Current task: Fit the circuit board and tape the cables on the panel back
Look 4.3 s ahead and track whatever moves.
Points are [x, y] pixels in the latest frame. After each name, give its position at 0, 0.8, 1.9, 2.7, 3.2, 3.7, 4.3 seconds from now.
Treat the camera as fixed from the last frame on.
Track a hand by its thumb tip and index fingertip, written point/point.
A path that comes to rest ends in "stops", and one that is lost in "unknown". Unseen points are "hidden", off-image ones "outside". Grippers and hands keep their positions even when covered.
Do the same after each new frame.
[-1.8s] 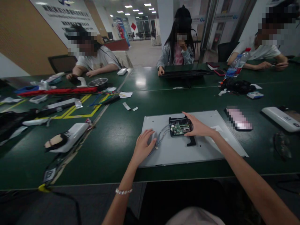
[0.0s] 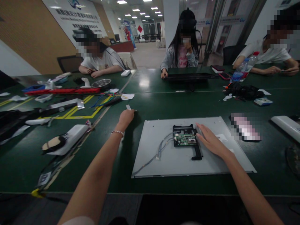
long white tape strip: [128, 108] [155, 125] [156, 129] [156, 129] [156, 128] [159, 130] [163, 149]
short white tape piece: [135, 111] hidden [179, 125] [176, 123] [178, 128] stops
left hand: [133, 112]/[134, 114] [160, 134]/[162, 136] [178, 131]/[178, 121] [179, 147]/[176, 122] [154, 125]/[155, 117] [154, 123]/[158, 122] [159, 140]/[164, 139]
right hand: [198, 136]/[196, 124] [199, 136]/[196, 124] [186, 125]/[183, 125] [182, 127]/[179, 128] [186, 125]/[182, 124] [191, 133]/[186, 129] [169, 167]/[162, 156]

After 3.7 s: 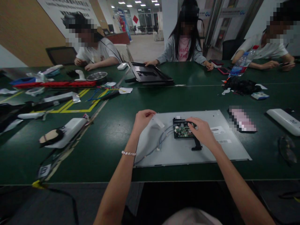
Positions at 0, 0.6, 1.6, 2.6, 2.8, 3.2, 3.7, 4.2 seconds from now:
grey monitor panel: [190, 139] [190, 139] [190, 139] [190, 139] [188, 138] [188, 138] [177, 137] [164, 135]
long white tape strip: [158, 122] [163, 139] [162, 139] [166, 140] [167, 141] [98, 128] stops
left hand: [153, 115]/[157, 115] [159, 133]/[163, 131] [164, 142]/[165, 136] [164, 142]/[166, 135] [166, 142]/[168, 136] [181, 150]/[184, 143] [201, 158]/[202, 148] [185, 153]/[185, 143]
right hand: [190, 124]/[185, 121] [169, 157]/[162, 147] [170, 160]/[165, 148] [232, 145]/[232, 136] [235, 146]/[235, 137] [229, 147]/[229, 136] [216, 149]/[213, 136] [200, 157]/[196, 138]

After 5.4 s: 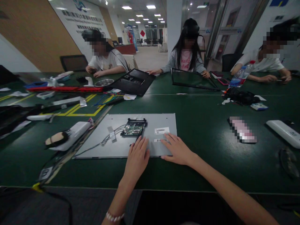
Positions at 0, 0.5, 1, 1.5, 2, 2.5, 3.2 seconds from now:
circuit board in black bracket: [134, 129] [134, 129] [127, 120] stops
left hand: [147, 150]/[150, 140] [139, 135]/[139, 127] [134, 126]/[133, 121] [130, 113]/[133, 108] [130, 110]/[131, 109] [128, 110]/[130, 110] [131, 115]/[133, 113]

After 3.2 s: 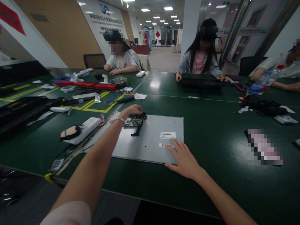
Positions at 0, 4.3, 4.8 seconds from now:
grey monitor panel: [142, 136] [170, 151] [188, 155]
left hand: [140, 114]/[142, 113] [133, 130]/[135, 128] [146, 136]/[148, 131]
right hand: [166, 166]/[167, 146] [227, 154]/[224, 145] [246, 157]/[243, 148]

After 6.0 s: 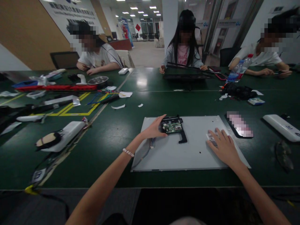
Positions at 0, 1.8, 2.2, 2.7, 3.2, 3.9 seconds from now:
circuit board in black bracket: [172, 126] [186, 137] stops
short white tape piece: [140, 105] [142, 103] [162, 111] [192, 124] [192, 126] [189, 127]
left hand: [167, 136]/[166, 114] [140, 105]/[142, 107] [169, 114]/[170, 115] [188, 127]/[189, 128] [189, 128]/[190, 128] [129, 108]/[128, 104]
right hand: [209, 142]/[210, 132] [192, 142]/[189, 125] [192, 142]/[191, 123] stops

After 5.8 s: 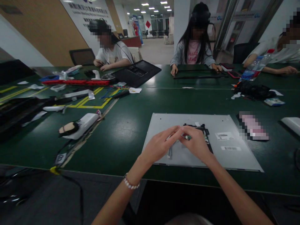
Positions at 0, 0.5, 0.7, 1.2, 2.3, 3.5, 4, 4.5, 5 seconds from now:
grey monitor panel: [197, 141] [197, 141] [197, 141] [197, 141] [197, 141] [189, 140] [165, 138] [160, 136] [146, 132]
long white tape strip: [153, 114] [175, 130] [171, 139] [170, 141] [172, 144] stops
left hand: [170, 138]/[182, 129] [167, 154]/[169, 136] [163, 153]/[166, 138] [168, 154]/[176, 144] [160, 146]/[153, 134] [135, 151]/[124, 141] [131, 147]/[112, 142] [124, 149]/[102, 147] [125, 149]/[105, 146]
right hand: [178, 135]/[173, 132] [184, 142]/[177, 139] [181, 148]/[174, 147] [180, 153]/[174, 151] [249, 148]/[247, 139] [249, 145]/[246, 138] [212, 154]/[212, 137] [192, 163]/[189, 146] [172, 157]/[172, 141]

